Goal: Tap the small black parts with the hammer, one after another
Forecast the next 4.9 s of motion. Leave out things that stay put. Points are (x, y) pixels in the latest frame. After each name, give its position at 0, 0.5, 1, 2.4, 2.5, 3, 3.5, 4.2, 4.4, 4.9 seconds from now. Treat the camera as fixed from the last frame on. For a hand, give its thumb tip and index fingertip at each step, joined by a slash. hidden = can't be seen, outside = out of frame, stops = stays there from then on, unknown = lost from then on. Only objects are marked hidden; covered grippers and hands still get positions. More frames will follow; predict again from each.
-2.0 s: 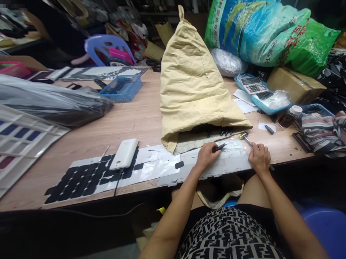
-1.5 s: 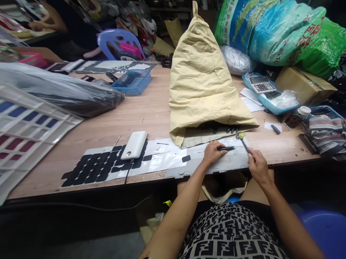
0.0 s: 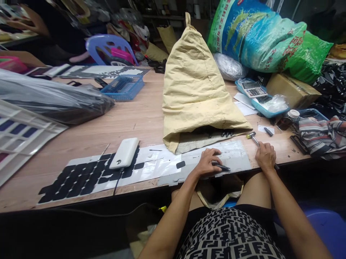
small hammer with yellow tip: (257, 142) (256, 142) (257, 142) (227, 152) (229, 152) (249, 143) (253, 142) stops
small black part: hidden hidden hidden (216, 148) (217, 148) (216, 149) (219, 168) hidden hidden hidden
left hand: (221, 171)/(222, 167) (221, 167)/(220, 163) (211, 135)/(209, 133) (220, 151)/(219, 149) (221, 151)/(219, 148) (220, 151)/(218, 149) (222, 173)/(221, 168) (203, 145)/(205, 140) (196, 136)/(198, 134) (220, 150)/(221, 147)
right hand: (260, 148)/(259, 142) (260, 148)/(259, 142) (260, 147)/(260, 142) (231, 157)/(227, 152) (233, 157)/(229, 151) (253, 149)/(251, 144) (257, 148)/(256, 143) stops

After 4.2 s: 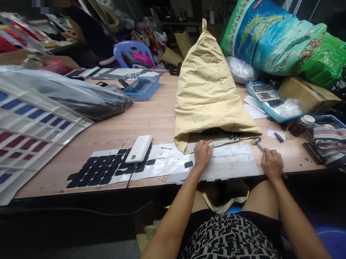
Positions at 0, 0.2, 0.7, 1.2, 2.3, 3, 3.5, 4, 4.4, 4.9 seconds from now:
small hammer with yellow tip: (261, 147) (261, 148) (261, 149) (261, 149) (237, 154) (262, 148) stops
small black part: hidden hidden (227, 151) (223, 152) (224, 151) (225, 166) hidden hidden hidden hidden
left hand: (211, 147)/(213, 142) (205, 138)/(206, 136) (227, 154)/(229, 150) (225, 154)/(224, 151) (225, 153)/(224, 150) (226, 170)/(227, 167) (227, 175)/(224, 172) (216, 132)/(213, 133) (220, 150)/(220, 148) (224, 154)/(223, 150)
right hand: (265, 154)/(265, 149) (265, 155)/(265, 149) (265, 154)/(264, 149) (264, 155)/(263, 150) (242, 160)/(238, 154) (265, 154)/(265, 149) (265, 154)/(265, 149) (265, 155)/(264, 149) (265, 155)/(264, 149) (262, 155)/(260, 150)

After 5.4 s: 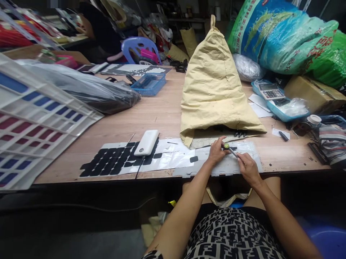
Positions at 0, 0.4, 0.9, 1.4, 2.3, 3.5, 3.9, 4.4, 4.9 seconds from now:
small hammer with yellow tip: (234, 153) (239, 155) (267, 147) (268, 146) (267, 148) (264, 147) (239, 154) (245, 154) (270, 147)
small black part: (223, 146) (227, 149) (229, 150) (229, 180) hidden hidden hidden hidden hidden
left hand: (230, 151)/(227, 138) (230, 152)/(229, 146) (230, 151)/(230, 149) (230, 183)/(231, 178) unknown
right hand: (239, 158)/(235, 153) (244, 158)/(240, 154) (269, 152)/(269, 148) (271, 153)/(271, 148) (271, 153)/(270, 148) (266, 153)/(263, 148) (243, 159)/(238, 152) (250, 158)/(245, 151) (273, 153)/(272, 148)

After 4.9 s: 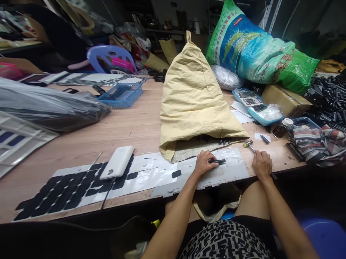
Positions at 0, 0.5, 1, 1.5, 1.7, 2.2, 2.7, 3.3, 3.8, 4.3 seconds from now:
small hammer with yellow tip: (253, 150) (253, 150) (253, 150) (253, 150) (252, 150) (231, 156) (220, 161) (224, 158) (240, 150) (247, 149)
small black part: (217, 161) (217, 198) hidden hidden hidden hidden hidden hidden hidden hidden
small black part: hidden hidden hidden (208, 150) (215, 157) (215, 156) (216, 154) (214, 154) (216, 154) (220, 162)
left hand: (217, 164)/(216, 162) (216, 204)/(218, 196) (207, 140)/(206, 142) (208, 152)/(207, 150) (214, 160)/(214, 156) (215, 159)/(214, 155) (214, 156)/(215, 155) (213, 156)/(215, 154) (213, 157)/(215, 154) (217, 166)/(217, 162)
right hand: (256, 155)/(255, 151) (256, 156)/(255, 151) (255, 155)/(255, 151) (255, 156)/(255, 151) (255, 155)/(255, 151) (236, 161)/(233, 155) (226, 165)/(220, 159) (228, 163)/(223, 156) (244, 155)/(241, 150) (250, 154)/(249, 149)

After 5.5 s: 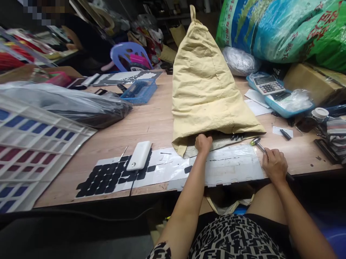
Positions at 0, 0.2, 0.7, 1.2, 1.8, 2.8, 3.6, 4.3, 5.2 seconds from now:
small hammer with yellow tip: (262, 148) (261, 148) (255, 151) (231, 161) (233, 161) (259, 149) (259, 150) (259, 151) (230, 163)
small black part: hidden (211, 147) (224, 153) (221, 153) (223, 153) (229, 189) hidden hidden hidden
small black part: hidden hidden hidden hidden hidden hidden (231, 137) (225, 155) (223, 155)
left hand: (208, 137)/(208, 138) (213, 149)/(212, 146) (224, 156)/(223, 154) (225, 156)/(225, 152) (224, 154)/(225, 152) (228, 194)/(230, 188) (230, 140)/(230, 138) (224, 158)/(225, 154) (224, 156)/(225, 154)
right hand: (266, 154)/(265, 149) (265, 155)/(265, 148) (257, 158)/(255, 151) (236, 166)/(230, 158) (239, 165)/(233, 158) (263, 156)/(263, 150) (262, 157)/(262, 151) (262, 157)/(261, 152) (234, 167)/(229, 158)

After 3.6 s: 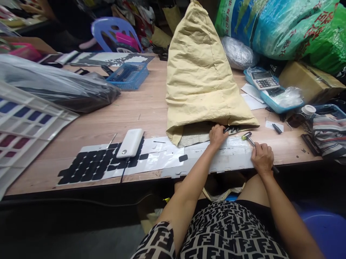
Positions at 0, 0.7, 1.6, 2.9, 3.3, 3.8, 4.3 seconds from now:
small hammer with yellow tip: (252, 142) (253, 143) (226, 152) (253, 141) stops
small black part: (227, 129) (220, 146) (218, 145) (220, 180) hidden hidden hidden
left hand: (225, 132)/(225, 130) (219, 148)/(220, 145) (219, 147)/(220, 145) (218, 182)/(221, 177) (227, 147)/(228, 146) (232, 130)/(231, 129) (221, 147)/(221, 142)
right hand: (255, 149)/(255, 143) (255, 148)/(255, 144) (229, 156)/(224, 147) (256, 147)/(255, 141) stops

